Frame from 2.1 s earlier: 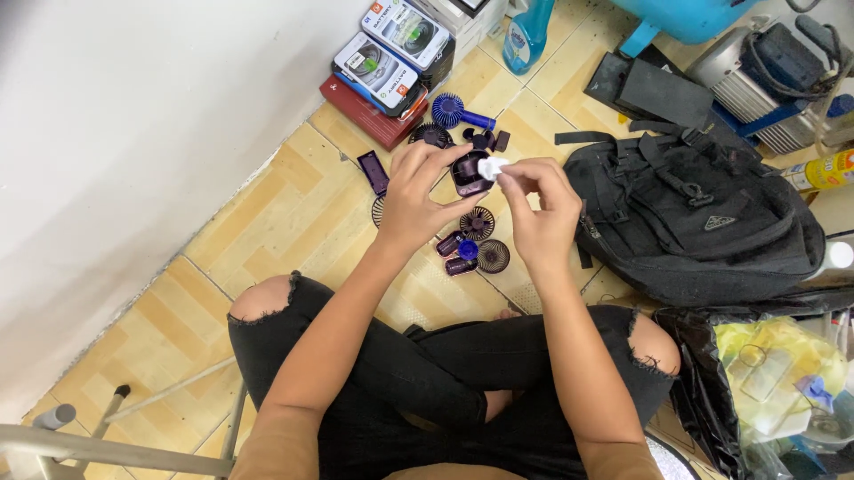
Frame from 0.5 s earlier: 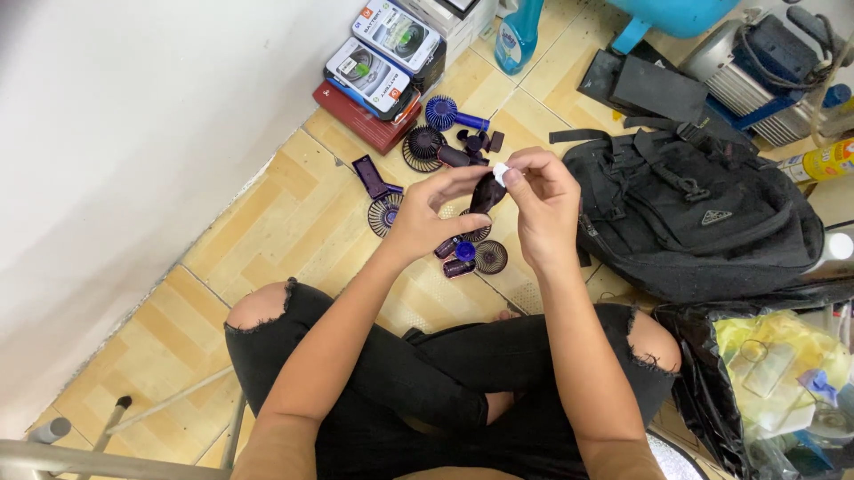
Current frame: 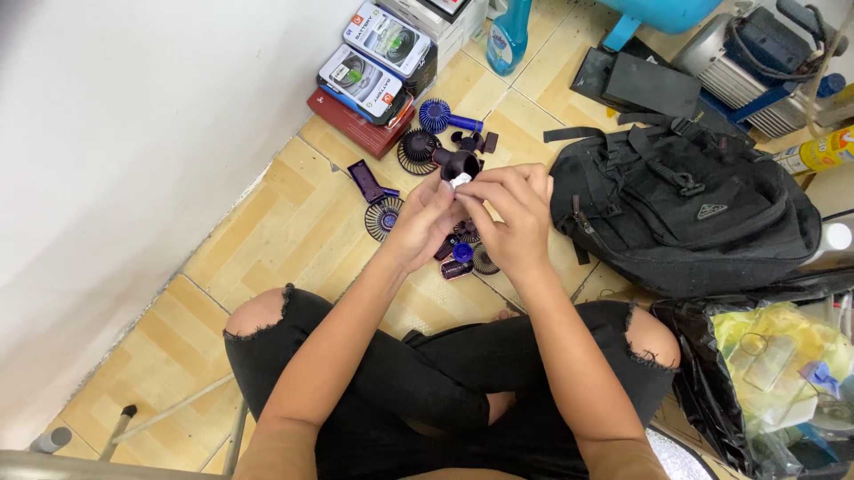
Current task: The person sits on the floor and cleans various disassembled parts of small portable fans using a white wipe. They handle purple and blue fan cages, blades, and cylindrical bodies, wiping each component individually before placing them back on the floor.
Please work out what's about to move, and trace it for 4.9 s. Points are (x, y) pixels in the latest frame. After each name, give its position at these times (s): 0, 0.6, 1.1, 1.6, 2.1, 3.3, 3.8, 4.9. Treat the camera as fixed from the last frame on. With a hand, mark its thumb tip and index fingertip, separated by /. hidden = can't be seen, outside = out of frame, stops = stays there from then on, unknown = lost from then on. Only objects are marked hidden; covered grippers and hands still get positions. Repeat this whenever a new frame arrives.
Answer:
white wipe: (460, 181) (476, 181) (476, 188) (476, 194) (469, 180) (473, 187) (491, 179) (602, 133)
purple fan base with oval socket: (460, 168) (456, 186) (478, 194) (461, 195) (457, 189) (435, 175) (485, 208) (468, 232)
left hand: (444, 185)/(465, 168) (431, 189)/(475, 174) (466, 206)/(479, 182) (434, 189)/(484, 185) (451, 196)/(474, 181) (416, 193)/(458, 165) (461, 204)/(486, 164) (460, 214)/(469, 218)
right hand: (457, 191)/(457, 188) (480, 187)/(482, 186) (488, 207)/(490, 206) (490, 188)/(496, 183) (472, 196)/(464, 182) (474, 191)/(474, 189) (494, 182)/(498, 175) (606, 137)/(612, 132)

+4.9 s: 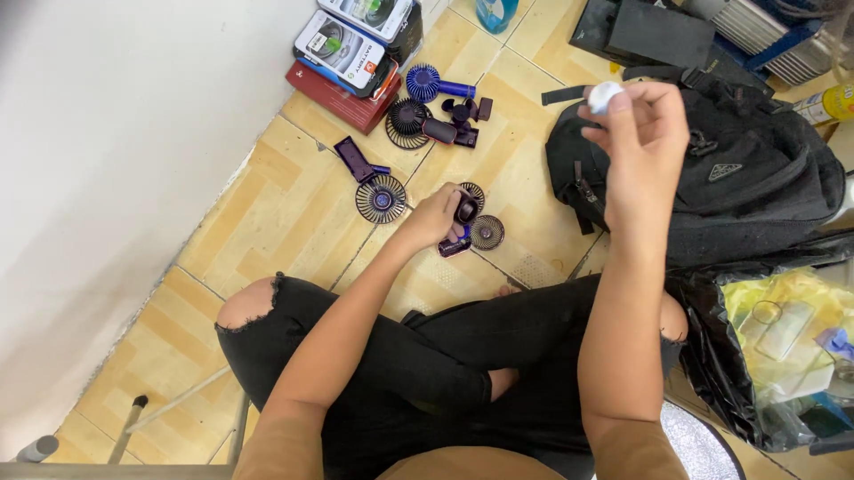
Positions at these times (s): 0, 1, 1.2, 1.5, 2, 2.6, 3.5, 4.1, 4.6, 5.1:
white wipe: (603, 97) (630, 104) (610, 109) (540, 133) (476, 163) (475, 163) (482, 169) (463, 188) (462, 178) (471, 187)
purple fan base with oval socket: (466, 209) (494, 244) stops
small rectangular dark purple cover: (484, 108) (525, 125) (562, 144) (509, 172) (426, 187) (436, 195) (425, 200) (426, 207) (420, 190) (401, 203)
left hand: (456, 191)/(466, 195) (487, 136)/(489, 122) (502, 161)/(501, 136) (449, 164)/(474, 153) (455, 180)/(463, 146) (460, 189)/(467, 150) (476, 210)/(446, 130) (478, 212)/(450, 147) (466, 192)/(443, 136) (456, 188)/(427, 127)
right hand: (608, 101)/(614, 96) (636, 107)/(637, 96) (620, 110)/(620, 99) (546, 133)/(550, 118) (472, 161)/(478, 155) (476, 161)/(483, 159) (481, 170)/(486, 166) (466, 190)/(467, 188) (466, 177)/(467, 176) (469, 182)/(473, 177)

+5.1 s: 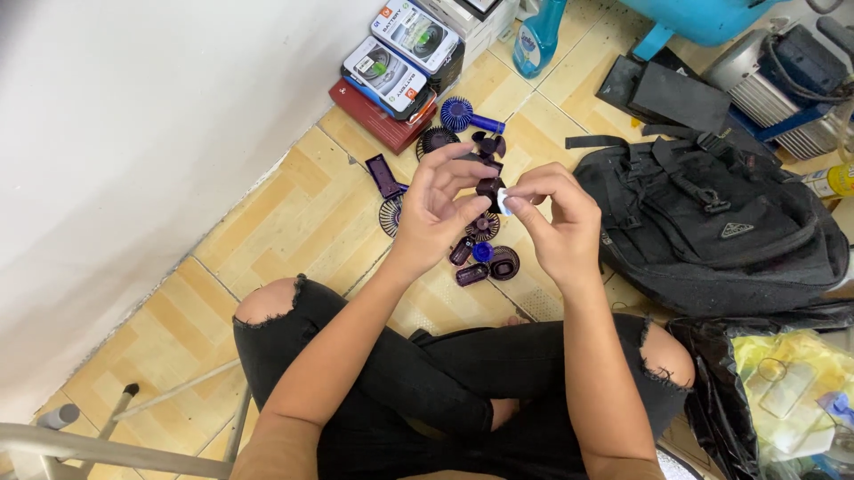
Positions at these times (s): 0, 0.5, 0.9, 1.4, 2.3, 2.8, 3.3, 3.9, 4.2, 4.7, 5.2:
white wipe: (504, 201) (509, 181) (499, 179) (510, 177) (512, 191) (504, 192) (497, 197) (477, 203) (477, 200) (503, 195) (499, 186)
small rectangular dark purple cover: (490, 193) (498, 195) (492, 183) (492, 185) (502, 207) (494, 192) (478, 194) (471, 184) (481, 184) (491, 200) (489, 183)
left hand: (490, 201)/(469, 141) (487, 196)/(483, 154) (485, 189)/(487, 159) (484, 188)/(489, 156) (505, 221)/(493, 157) (501, 206)/(486, 152) (498, 202)/(489, 170) (455, 170)/(475, 181) (465, 176)/(481, 183) (486, 191)/(490, 184) (477, 183)/(481, 181)
right hand: (502, 197)/(507, 192) (511, 180)/(514, 177) (498, 181)/(506, 180) (512, 174)/(518, 175) (512, 187)/(518, 185) (505, 186)/(512, 185) (500, 190)/(509, 187) (475, 200)/(485, 196) (475, 195)/(486, 195) (502, 181)/(511, 182) (496, 183)/(506, 172)

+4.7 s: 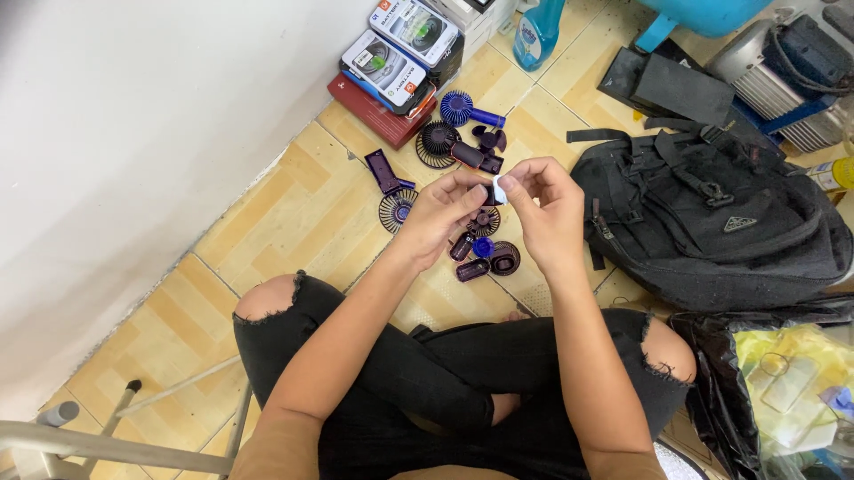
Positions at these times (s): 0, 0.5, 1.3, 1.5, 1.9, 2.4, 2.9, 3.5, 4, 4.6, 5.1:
white wipe: (500, 189) (496, 181) (501, 169) (475, 187) (482, 186) (494, 197) (511, 177) (496, 184) (520, 166) (505, 181) (556, 164)
small rectangular dark purple cover: (488, 195) (487, 178) (484, 184) (471, 177) (481, 177) (482, 175) (495, 189) (482, 183) (494, 192) (482, 197) (478, 195)
left hand: (484, 185)/(488, 179) (475, 178)/(479, 176) (493, 198)/(487, 158) (486, 191)/(482, 156) (488, 191)/(493, 164) (470, 177)/(486, 161) (482, 185)/(500, 165) (465, 172)/(497, 180) (487, 188)/(512, 179) (495, 214)/(491, 181) (493, 217)/(489, 174)
right hand: (499, 175)/(508, 176) (493, 177)/(503, 166) (503, 167)/(508, 170) (479, 184)/(481, 184) (487, 181)/(488, 181) (494, 184)/(499, 182) (511, 166)/(516, 170) (495, 175)/(504, 175) (520, 158)/(530, 162) (499, 175)/(509, 176) (565, 155)/(566, 155)

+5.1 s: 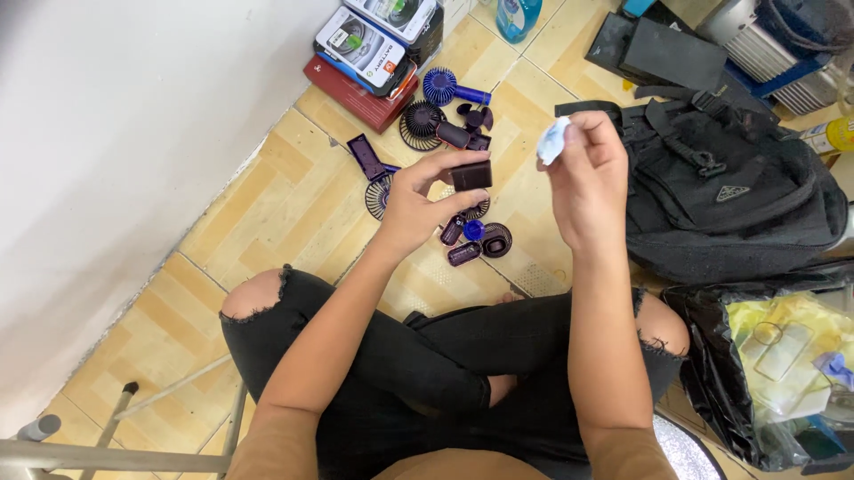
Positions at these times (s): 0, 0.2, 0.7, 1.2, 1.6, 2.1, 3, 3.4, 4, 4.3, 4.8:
white wipe: (552, 140) (573, 140) (585, 142) (489, 172) (501, 174) (499, 163) (502, 164) (500, 164) (480, 164) (562, 168) (692, 152)
small rectangular dark purple cover: (471, 176) (452, 159) (414, 141) (457, 161) (474, 177) (471, 164) (485, 169) (473, 156) (488, 202) (493, 218) (537, 232)
left hand: (488, 199)/(482, 153) (446, 167)/(471, 140) (389, 136)/(449, 148) (454, 175)/(471, 136) (489, 199)/(481, 150) (488, 188)/(475, 145) (476, 186)/(477, 144) (467, 175)/(463, 133) (477, 162)/(487, 144) (482, 198)/(482, 185) (511, 229)/(503, 225)
right hand: (562, 130)/(563, 130) (580, 132)/(568, 128) (599, 119)/(575, 143) (497, 172)/(512, 154) (495, 166)/(506, 161) (492, 160)/(502, 156) (499, 156)/(514, 153) (498, 159)/(510, 154) (481, 163)/(488, 155) (562, 165)/(570, 164) (705, 143)/(715, 144)

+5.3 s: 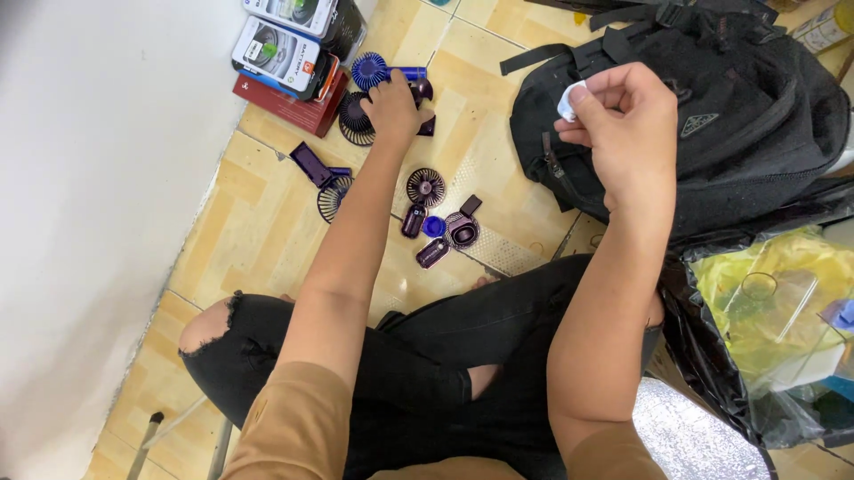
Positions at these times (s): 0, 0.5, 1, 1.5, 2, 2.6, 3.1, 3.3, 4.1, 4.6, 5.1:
white wipe: (570, 101) (541, 111) (438, 154) (391, 165) (324, 207) (316, 216) (327, 203) (332, 202) (355, 195) (296, 223) (310, 211)
purple fan blade: (419, 91) (421, 97) (400, 182) (329, 190) (288, 204) (290, 208) (289, 213) (299, 218) (298, 215) (321, 211) (354, 225)
left hand: (431, 111)/(400, 80) (430, 116)/(410, 82) (427, 197)/(385, 136) (336, 218)/(298, 129) (245, 178)/(300, 155) (254, 180)/(298, 169) (245, 182)/(305, 169) (243, 184)/(314, 173) (232, 185)/(324, 165) (253, 190)/(351, 162) (298, 190)/(378, 184)
right hand: (578, 91)/(585, 92) (545, 108)/(552, 107) (437, 161)/(445, 141) (381, 164)/(391, 159) (326, 213)/(325, 202) (318, 217)/(314, 218) (332, 204)/(326, 204) (339, 200)/(335, 201) (350, 200)/(363, 205) (301, 227)/(294, 226) (312, 212)/(311, 212)

